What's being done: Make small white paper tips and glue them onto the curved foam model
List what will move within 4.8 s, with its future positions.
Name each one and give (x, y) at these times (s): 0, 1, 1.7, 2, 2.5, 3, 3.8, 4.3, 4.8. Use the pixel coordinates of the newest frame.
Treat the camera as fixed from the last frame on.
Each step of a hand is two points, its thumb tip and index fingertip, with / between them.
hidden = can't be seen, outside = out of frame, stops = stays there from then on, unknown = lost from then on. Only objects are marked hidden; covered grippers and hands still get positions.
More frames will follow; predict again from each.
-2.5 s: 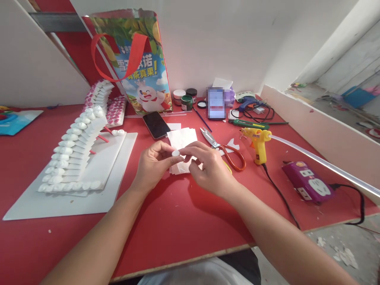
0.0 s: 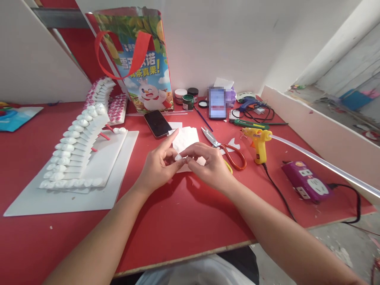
small white paper ball: (178, 158) (178, 159) (168, 160) (171, 164) (175, 169) (170, 166) (176, 157) (183, 149) (184, 149)
left hand: (191, 158)/(181, 130) (191, 159)/(176, 133) (177, 160)/(190, 139) (177, 165)/(194, 142) (177, 174)/(199, 149) (174, 167)/(195, 142) (182, 159)/(182, 132) (188, 154)/(188, 147) (188, 150)/(187, 145)
right hand: (190, 159)/(180, 159) (188, 164)/(179, 163) (195, 143)/(201, 148) (203, 132)/(212, 147) (191, 141)/(197, 160) (188, 150)/(192, 155) (180, 160)/(179, 160) (185, 151)/(184, 150) (184, 151)/(185, 151)

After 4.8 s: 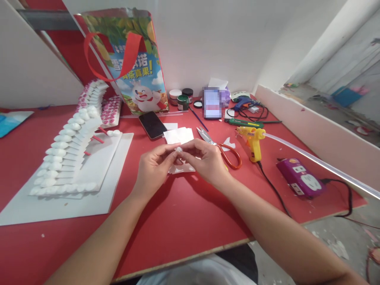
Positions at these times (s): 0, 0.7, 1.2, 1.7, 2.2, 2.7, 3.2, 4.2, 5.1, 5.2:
scissors with yellow and red handles: (218, 147) (218, 147) (218, 147) (218, 147) (218, 147) (214, 146) (211, 153) (202, 172) (223, 158) (223, 159)
right hand: (178, 152)/(179, 151) (182, 151)/(185, 145) (183, 153)/(181, 143) (182, 155)/(182, 154) (195, 150)/(194, 139) (218, 162)/(222, 152) unknown

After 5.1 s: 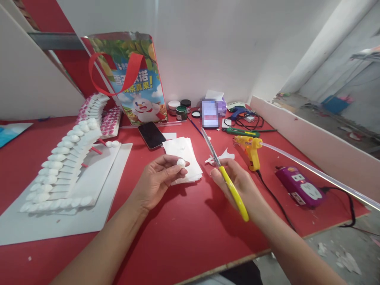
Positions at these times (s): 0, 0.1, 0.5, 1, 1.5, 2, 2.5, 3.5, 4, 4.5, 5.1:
scissors with yellow and red handles: (221, 169) (222, 170) (203, 185) (202, 184) (201, 185) (202, 186) (219, 168) (203, 182) (202, 184) (213, 177) (211, 158)
right hand: (207, 172)/(212, 170) (208, 174)/(213, 167) (189, 199)/(202, 173) (185, 195)/(201, 174) (185, 195)/(198, 170) (192, 188)/(199, 172) (206, 170)/(211, 166) (185, 198)/(198, 171) (187, 194)/(198, 170) (200, 177)/(207, 169) (211, 162)/(214, 161)

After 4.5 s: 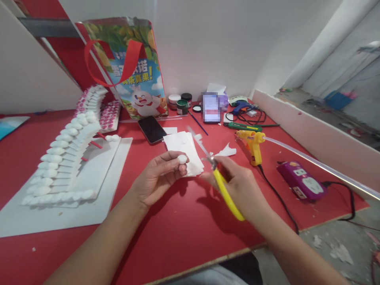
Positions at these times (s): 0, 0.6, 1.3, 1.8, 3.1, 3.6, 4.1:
small white paper ball: (182, 159) (185, 162) (183, 158) (185, 157) (145, 151) stops
scissors with yellow and red handles: (216, 171) (213, 152) (218, 166) stops
left hand: (182, 161)/(182, 155) (189, 165)/(187, 157) (186, 161)/(186, 154) (184, 160)/(184, 152) (151, 152)/(145, 153) (137, 138)/(133, 141) (135, 138)/(132, 142)
right hand: (203, 171)/(209, 164) (213, 157)/(216, 156) (180, 159)/(184, 165) (182, 159)/(182, 164) (200, 144)/(198, 144) (186, 169)/(188, 169) (193, 158)/(194, 160)

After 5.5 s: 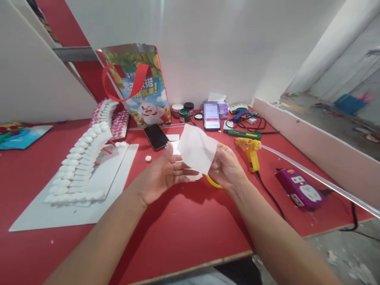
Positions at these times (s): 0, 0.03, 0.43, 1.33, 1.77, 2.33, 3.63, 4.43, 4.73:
white tissue sheet: (197, 149) (194, 152) (177, 152) (180, 162) (182, 166) (183, 170) (180, 163) (186, 168) (189, 170)
left hand: (175, 142)/(185, 158) (178, 144)/(184, 157) (174, 153)/(168, 146) (169, 153)/(166, 154) (172, 155)/(170, 154) (175, 157)/(173, 143) (172, 154)/(168, 139) (166, 156)/(168, 155) (170, 154)/(176, 155)
right hand: (206, 147)/(209, 150) (203, 149)/(206, 152) (206, 127)/(210, 137) (192, 145)/(194, 141) (206, 147)/(208, 144) (191, 142)/(194, 156) (188, 140)/(188, 146) (189, 155)/(185, 154) (194, 157)/(187, 158)

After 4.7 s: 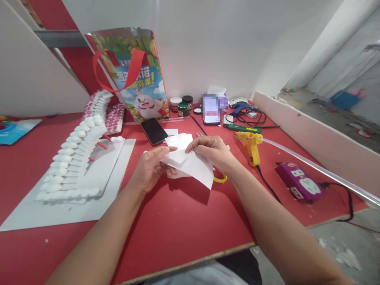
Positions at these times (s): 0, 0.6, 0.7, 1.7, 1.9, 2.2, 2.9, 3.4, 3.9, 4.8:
white tissue sheet: (190, 165) (193, 168) (194, 167) (183, 169) (192, 176) (191, 175) (196, 175) (202, 172) (201, 171) (194, 168)
left hand: (170, 148)/(177, 150) (181, 158)/(183, 158) (180, 160)/(183, 157) (166, 154)/(168, 154) (170, 157)/(173, 159) (171, 158)/(175, 159) (179, 159)/(180, 155) (182, 162)/(179, 161) (180, 160)/(182, 159) (182, 167)/(172, 176)
right hand: (196, 151)/(188, 153) (187, 162)/(193, 159) (189, 161)/(194, 158) (188, 176)/(181, 173) (185, 147)/(176, 164) (173, 165)/(173, 174) (173, 164)/(181, 171) (180, 160)/(185, 169) (182, 158)/(184, 164) (184, 166)/(191, 170)

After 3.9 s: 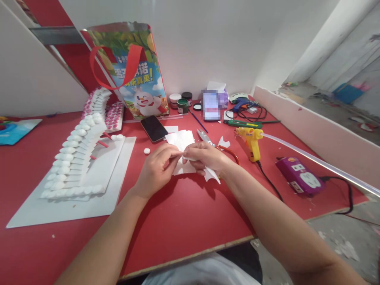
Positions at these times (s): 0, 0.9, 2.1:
white tissue sheet: (202, 167) (194, 164) (191, 163)
left hand: (181, 156)/(183, 156) (183, 164)/(174, 173) (180, 160)/(175, 168)
right hand: (183, 154)/(185, 161) (185, 163)/(192, 166) (184, 159)/(191, 163)

